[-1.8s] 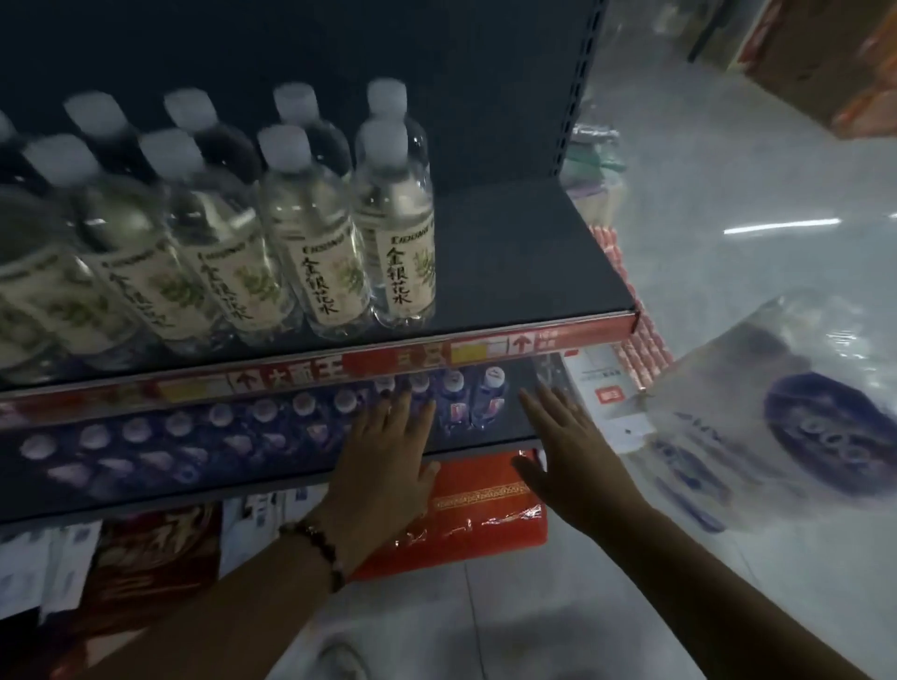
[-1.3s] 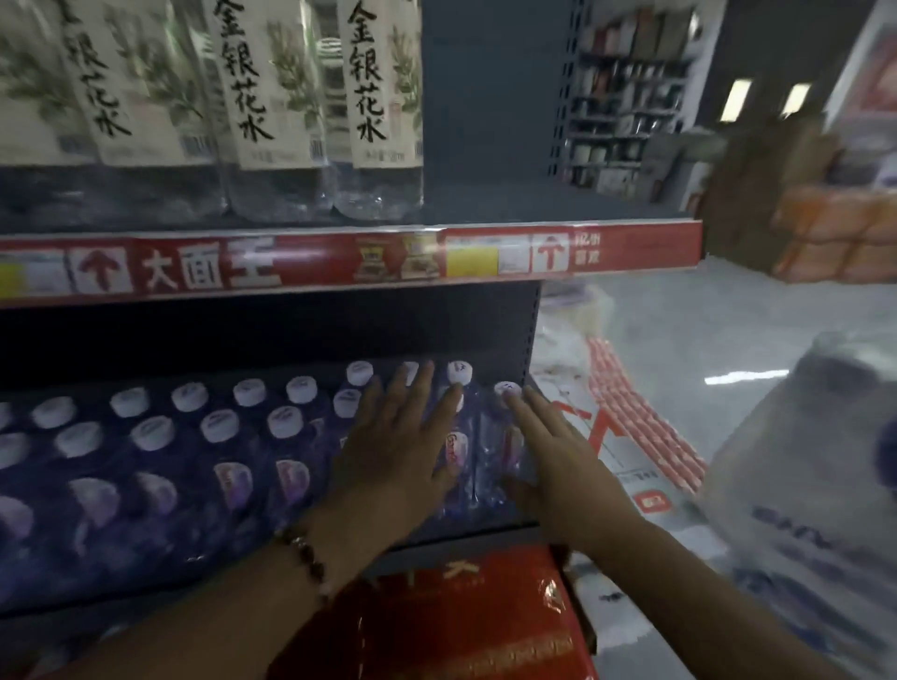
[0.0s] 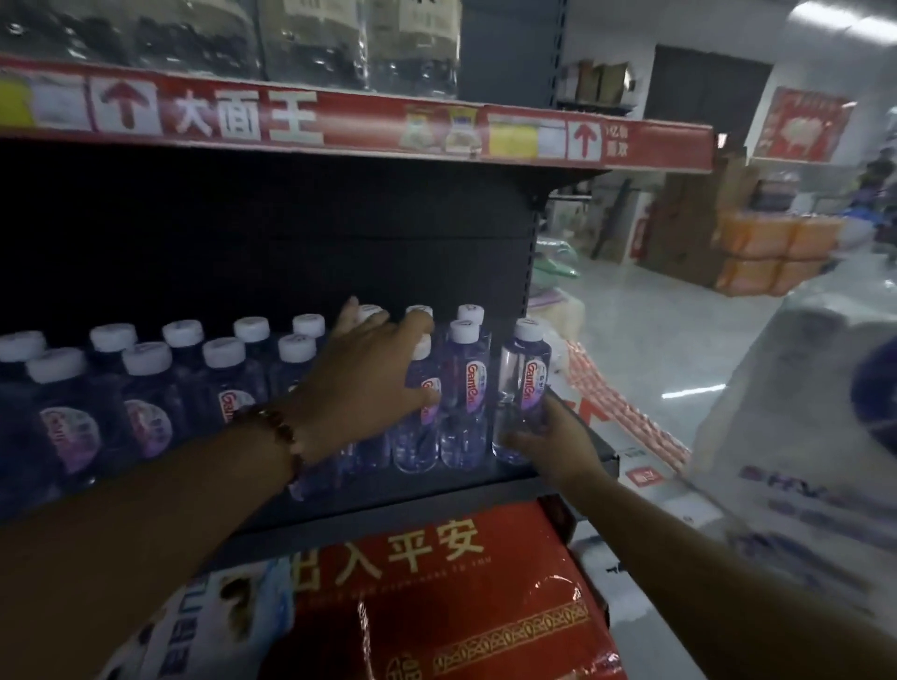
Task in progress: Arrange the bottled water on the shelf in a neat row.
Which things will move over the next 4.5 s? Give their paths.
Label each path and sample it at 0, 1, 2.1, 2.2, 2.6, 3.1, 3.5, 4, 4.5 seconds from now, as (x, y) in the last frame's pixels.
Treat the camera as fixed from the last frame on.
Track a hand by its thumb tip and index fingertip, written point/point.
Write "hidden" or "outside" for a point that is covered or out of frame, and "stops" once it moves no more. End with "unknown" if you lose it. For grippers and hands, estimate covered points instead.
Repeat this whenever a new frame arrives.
small purple-tinted water bottle with white cap: (521, 393) (538, 405) stops
small purple-tinted water bottle with white cap: (464, 395) (465, 398) (479, 414) (480, 412) (477, 405) (477, 405) (477, 405) (475, 406) (466, 407)
left hand: (442, 383)/(428, 324) (436, 375)/(419, 317) (452, 383)/(439, 307) (451, 381)/(438, 303) (447, 385)/(432, 318) (437, 418)/(423, 345) (447, 370)/(431, 296) (451, 382)/(432, 311) (404, 360)/(395, 306)
right hand: (497, 438)/(513, 412) (457, 371)/(434, 318) (480, 377)/(444, 341) (477, 377)/(444, 339) (444, 298)/(443, 281) (460, 323)/(444, 319) (464, 363)/(462, 337) (472, 371)/(459, 346) (448, 373)/(439, 307)

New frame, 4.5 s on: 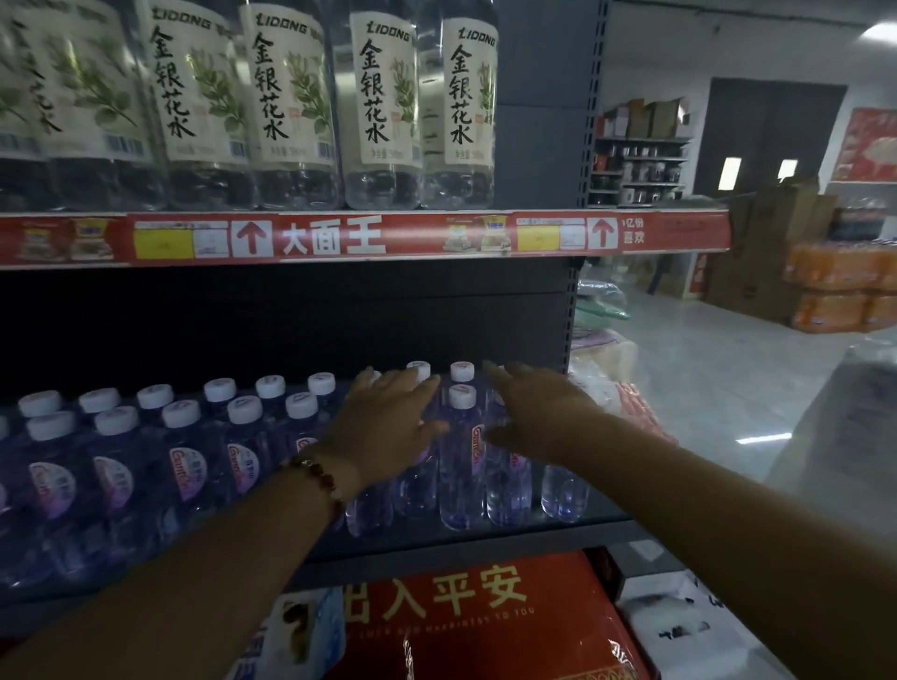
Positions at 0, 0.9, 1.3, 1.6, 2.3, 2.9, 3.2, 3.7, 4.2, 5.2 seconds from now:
small purple-tinted water bottle with white cap: (566, 470) (566, 470) (566, 470) (566, 470) (554, 452) (547, 452) (517, 438) stops
left hand: (448, 415)/(441, 365) (426, 411)/(437, 384) (428, 455)/(426, 370) (432, 457)/(426, 369) (435, 462)/(421, 380) (431, 446)/(414, 359) (334, 433)/(321, 360) (325, 445)/(314, 379) (325, 454)/(310, 391) (212, 450)/(212, 381)
right hand: (486, 428)/(480, 366) (450, 440)/(440, 381) (452, 405)/(444, 394) (454, 408)/(451, 370) (544, 494)/(567, 464) (529, 462)/(558, 411) (390, 446)/(387, 373) (345, 416)/(358, 410) (343, 419)/(351, 422) (224, 436)/(244, 400)

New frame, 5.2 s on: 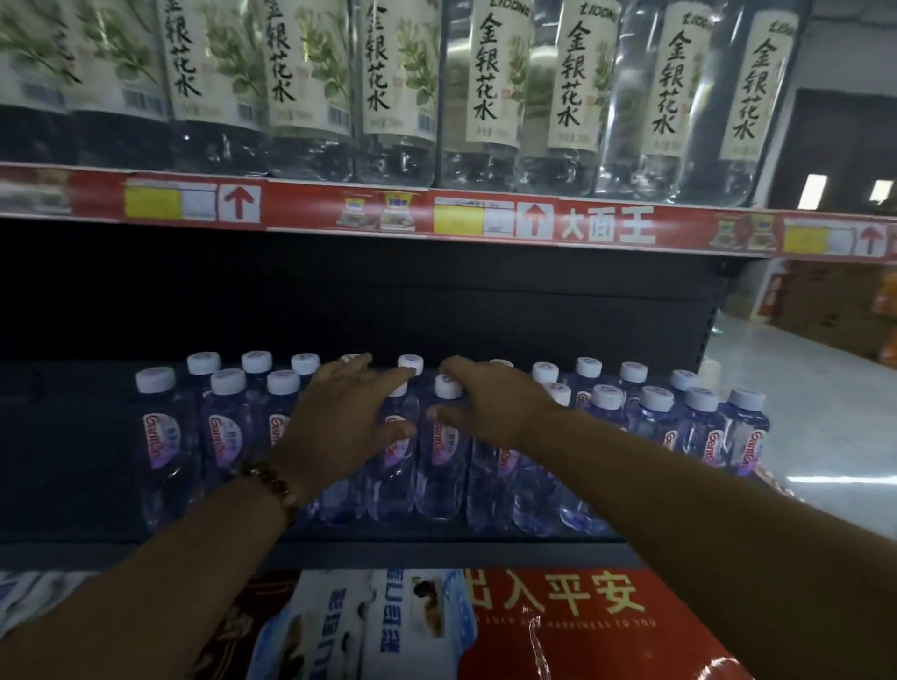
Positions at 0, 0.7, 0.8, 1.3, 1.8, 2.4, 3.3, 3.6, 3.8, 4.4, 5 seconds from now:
left hand: (418, 422)/(414, 356) (412, 437)/(418, 365) (410, 435)/(417, 364) (411, 437)/(419, 363) (472, 405)/(461, 334) (623, 406)/(585, 354) (604, 422)/(566, 364) (540, 448)/(510, 406) (520, 459)/(509, 408) (463, 437)/(458, 361) (349, 418)/(346, 375)
right hand: (434, 410)/(442, 378) (433, 434)/(440, 397) (432, 435)/(436, 396) (431, 436)/(435, 389) (485, 410)/(483, 342) (582, 373)/(573, 354) (581, 354)/(566, 344) (535, 369)/(522, 356) (536, 375)/(528, 366) (484, 390)/(466, 365) (380, 405)/(386, 401)

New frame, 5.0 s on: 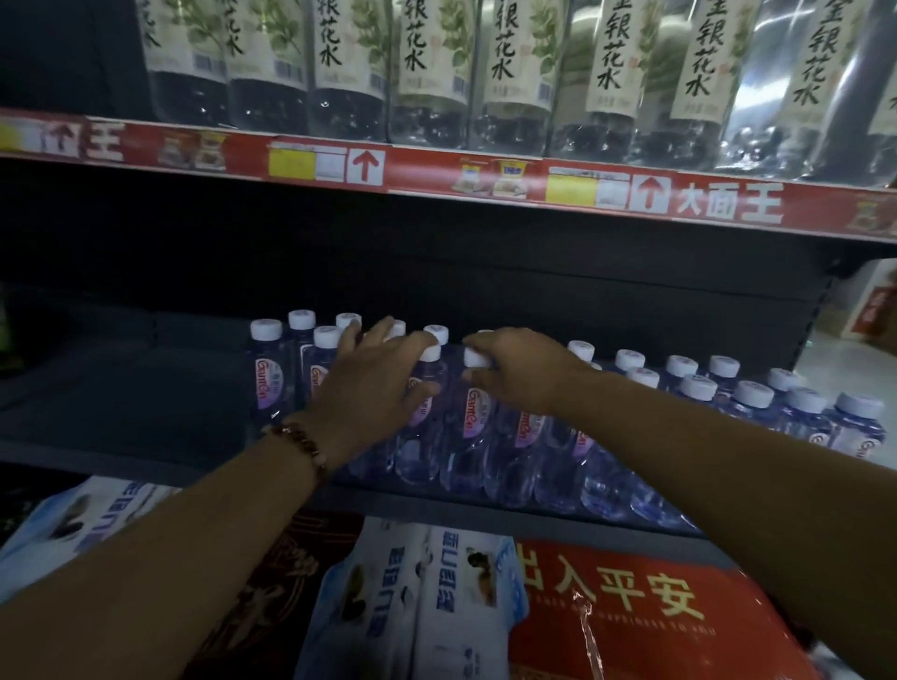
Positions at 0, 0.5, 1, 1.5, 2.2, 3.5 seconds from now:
left hand: (435, 380)/(434, 340) (433, 348)/(433, 330) (449, 384)/(429, 327) (442, 391)/(426, 326) (445, 386)/(429, 322) (329, 356)/(333, 320)
right hand: (466, 370)/(469, 369) (468, 358)/(465, 356) (468, 360)/(465, 361) (513, 430)/(505, 369) (519, 408)/(506, 377) (358, 350)/(364, 357)

